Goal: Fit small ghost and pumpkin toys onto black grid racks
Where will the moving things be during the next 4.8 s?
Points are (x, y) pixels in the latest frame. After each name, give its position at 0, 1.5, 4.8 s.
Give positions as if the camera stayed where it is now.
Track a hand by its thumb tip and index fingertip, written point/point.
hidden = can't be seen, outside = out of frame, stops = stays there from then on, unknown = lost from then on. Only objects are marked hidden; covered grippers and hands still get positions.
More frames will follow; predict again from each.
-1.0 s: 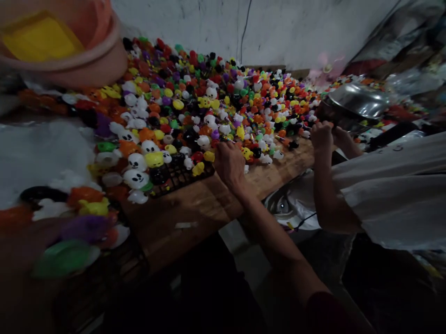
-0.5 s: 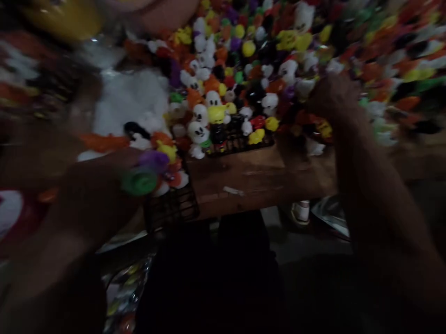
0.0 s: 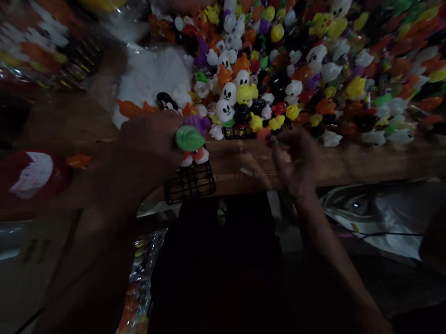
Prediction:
green and purple toy bunch: (193, 134) (195, 131) (251, 160)
yellow toy with red stem: (257, 123) (207, 150) (191, 154)
left hand: (185, 142)/(185, 145) (183, 136)/(186, 136) (271, 160)/(276, 162)
right hand: (276, 141)/(278, 139) (201, 160)/(202, 161) (258, 180)/(259, 158)

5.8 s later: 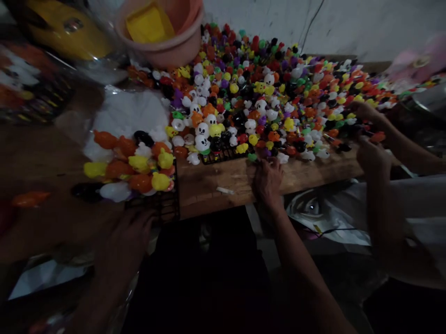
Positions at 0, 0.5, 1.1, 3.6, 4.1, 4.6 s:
black grid rack with toys: (149, 190) (149, 190) (181, 189) (185, 181) stops
yellow ghost toy: hidden hidden hidden (266, 92) (309, 88) (255, 162)
black and white ghost toy: hidden hidden hidden hidden (176, 218) (176, 227)
right hand: (262, 166)/(261, 160) (262, 162)/(260, 158) (265, 137)/(260, 135) (280, 95)/(276, 94) (309, 106)/(306, 104) (264, 177)/(262, 172)

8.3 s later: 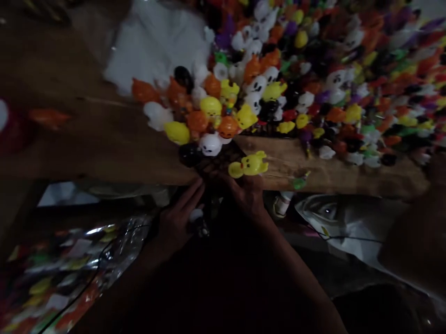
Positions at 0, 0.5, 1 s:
yellow ghost toy: (252, 165) (239, 164) hidden
black and white ghost toy: (199, 224) (209, 215) (212, 216)
right hand: (221, 172)/(222, 173) (212, 176)/(212, 178) unknown

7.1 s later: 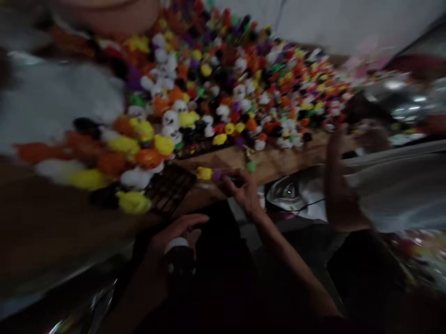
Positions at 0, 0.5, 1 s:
black grid rack with toys: (153, 180) (146, 180) (142, 177)
yellow toy with purple stem: (204, 173) (197, 169) (172, 187)
right hand: (220, 179)/(220, 179) (214, 180)/(210, 179) (162, 193)/(158, 195)

